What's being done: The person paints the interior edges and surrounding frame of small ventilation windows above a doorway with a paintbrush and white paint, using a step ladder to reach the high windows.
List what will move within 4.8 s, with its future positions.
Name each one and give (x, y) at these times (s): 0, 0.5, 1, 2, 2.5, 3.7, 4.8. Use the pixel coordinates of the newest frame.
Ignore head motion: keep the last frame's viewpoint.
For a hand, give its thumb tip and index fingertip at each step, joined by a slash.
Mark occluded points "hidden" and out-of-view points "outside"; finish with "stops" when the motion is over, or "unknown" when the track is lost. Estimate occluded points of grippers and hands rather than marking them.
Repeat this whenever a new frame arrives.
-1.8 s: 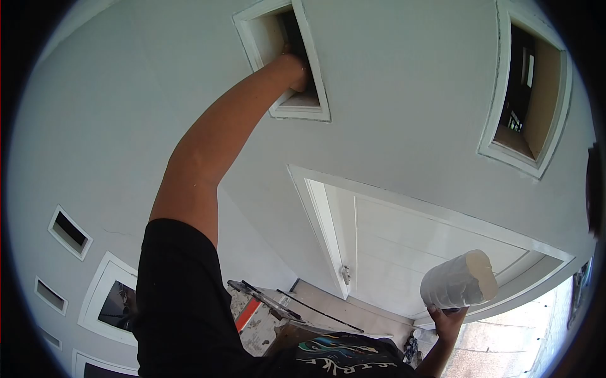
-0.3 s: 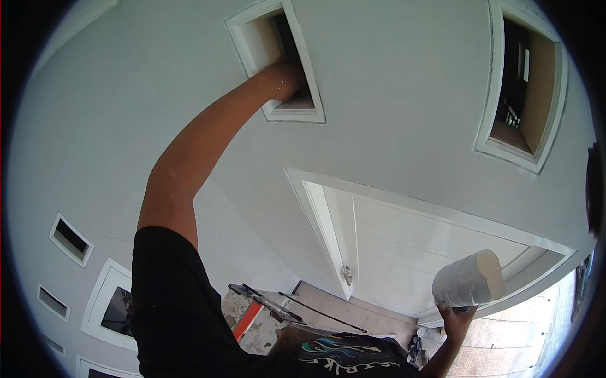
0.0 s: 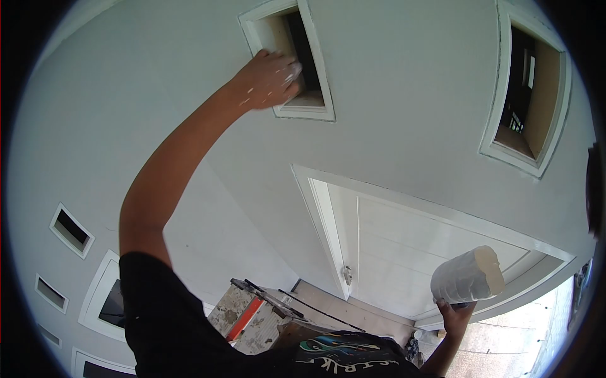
white plastic paint container: (467, 277) (455, 275) (463, 289) (480, 292) (474, 290) (482, 296) (483, 305)
left hand: (289, 84)/(288, 74) (235, 242)/(227, 237) (320, 84)/(303, 85) (420, 229)/(410, 220) (483, 116)/(482, 111) (381, 273)/(371, 249) (484, 124)/(485, 102)
right hand: (437, 301)/(468, 279) (426, 304)/(454, 273) (432, 315)/(459, 287) (453, 310)/(478, 289) (444, 307)/(473, 286) (452, 310)/(479, 293) (450, 316)/(480, 302)

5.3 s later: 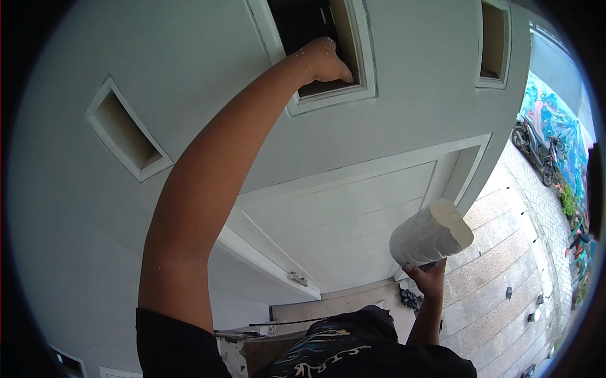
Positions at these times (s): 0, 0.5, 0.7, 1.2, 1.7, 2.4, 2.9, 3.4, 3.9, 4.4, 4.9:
white plastic paint container: (431, 234) (427, 233) (424, 232) (420, 240) (418, 243) (426, 239) (413, 241) (424, 239) (425, 237) (419, 236) (325, 261)
left hand: (350, 83)/(327, 47) (335, 78)/(320, 39) (311, 180)/(302, 158) (293, 262)/(284, 258) (346, 77)/(335, 60) (341, 105)/(339, 95) (340, 128)/(330, 124) (348, 97)/(341, 88) (343, 103)/(341, 95) (294, 289)/(305, 277) (331, 299)/(317, 247)
right hand: (401, 267)/(426, 233) (399, 264)/(421, 233) (397, 263)/(419, 232) (392, 274)/(413, 239) (387, 276)/(414, 238) (396, 268)/(422, 236) (385, 271)/(407, 240) (396, 266)/(418, 238) (398, 265)/(420, 237) (390, 267)/(414, 237) (321, 298)/(329, 245)

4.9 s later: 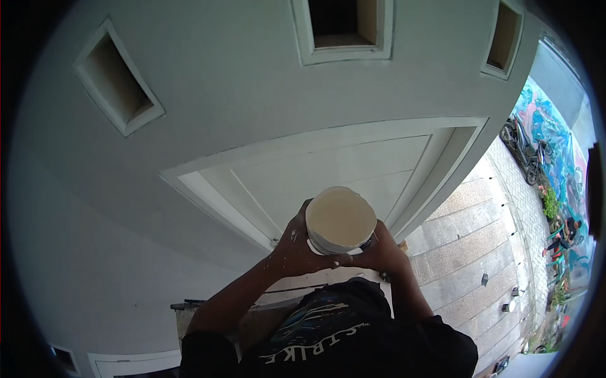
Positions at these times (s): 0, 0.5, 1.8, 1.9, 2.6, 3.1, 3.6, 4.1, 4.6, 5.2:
white plastic paint container: (340, 221) (326, 213) (324, 213) (325, 213) (325, 214) (328, 215) (329, 217) (339, 281) (340, 303) (341, 308)
paintbrush with blue handle: hidden (438, 178) (409, 74) (396, 76) (418, 61) (414, 64) (404, 69) (401, 198) (404, 225) (409, 221)
left hand: (347, 263)/(329, 206) (336, 247)/(312, 199) (335, 249)/(309, 197) (335, 249)/(309, 198) (335, 251)/(308, 197) (336, 253)/(309, 200) (336, 254)/(309, 198) (329, 288)/(324, 221) (326, 309)/(334, 239) (324, 311)/(336, 256)
right hand: (336, 263)/(343, 204) (497, 188)/(478, 164) (432, 78)/(413, 79) (430, 78)/(412, 79) (433, 64)/(424, 67) (415, 66)/(417, 68) (399, 89)/(405, 83) (472, 207)/(445, 212) (465, 232)/(447, 229) (466, 225)/(453, 224)

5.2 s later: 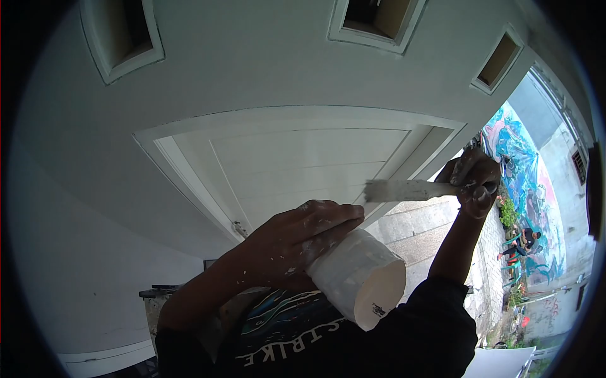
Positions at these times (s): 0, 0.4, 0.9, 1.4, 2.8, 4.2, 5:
white plastic paint container: (360, 278) (341, 231) (336, 227) (328, 203) (323, 190) (325, 190) (317, 184)
paintbrush with blue handle: (424, 190) (466, 216) (390, 239) (400, 201) (440, 52) (417, 52) (396, 41)
left hand: (333, 286)/(360, 220) (327, 259)/(326, 171) (326, 245)/(324, 174) (327, 235)/(305, 157) (324, 229)/(301, 156) (324, 228)/(303, 158) (319, 220)/(292, 152)
right hand: (477, 191)/(460, 195) (530, 240)/(511, 208) (397, 261)/(394, 245) (416, 220)/(414, 204) (442, 67)/(446, 58) (431, 54)/(429, 52) (412, 38)/(405, 37)

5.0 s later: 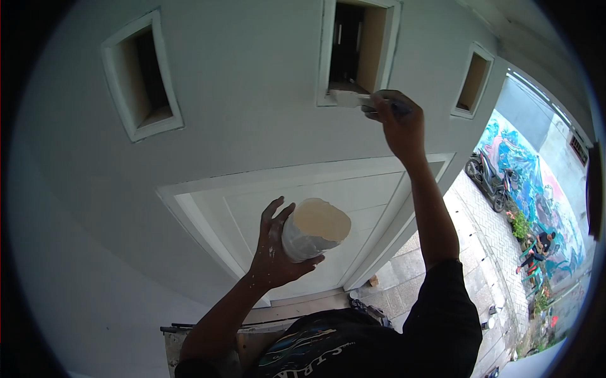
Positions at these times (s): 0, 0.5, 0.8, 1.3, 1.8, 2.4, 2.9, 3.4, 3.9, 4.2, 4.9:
white plastic paint container: (315, 230) (215, 229) (196, 248) (208, 244) (211, 245) (214, 245) stops
paintbrush with blue handle: (366, 101) (215, 104) (137, 54) (124, 54) (132, 48) (129, 47) (123, 51) (129, 49) (135, 48) (133, 55) (131, 59)
left hand: (320, 259)/(293, 205) (239, 250)/(189, 225) (218, 260)/(174, 247) (228, 261)/(185, 244) (227, 262)/(186, 245) (230, 265)/(189, 245) stops
right hand: (378, 96)/(374, 95) (223, 114)/(218, 94) (134, 57)/(137, 49) (119, 53)/(124, 48) (128, 44)/(133, 42) (123, 43)/(130, 40) (121, 50)/(126, 47) (122, 47)/(130, 45) (131, 44)/(132, 43) (127, 49)/(128, 49) (124, 54)/(129, 56)

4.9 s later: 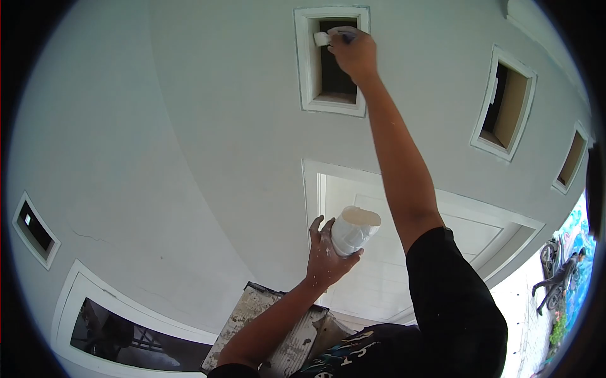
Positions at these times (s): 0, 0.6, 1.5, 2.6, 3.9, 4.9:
white plastic paint container: (354, 230) (359, 238) (386, 251) (405, 266) (401, 256) (390, 226)
paintbrush with blue handle: (334, 39) (459, 207) (490, 231) (439, 261) (445, 246) (429, 220)
left hand: (358, 253)/(330, 221) (370, 263)/(345, 219) (393, 276)/(381, 228) (399, 282)/(400, 238) (393, 275)/(393, 231) (393, 253)/(371, 207)
right hand: (331, 31)/(331, 35) (475, 216)/(467, 203) (492, 236)/(497, 223) (442, 274)/(444, 261) (464, 238)/(463, 235) (457, 223)/(455, 224)

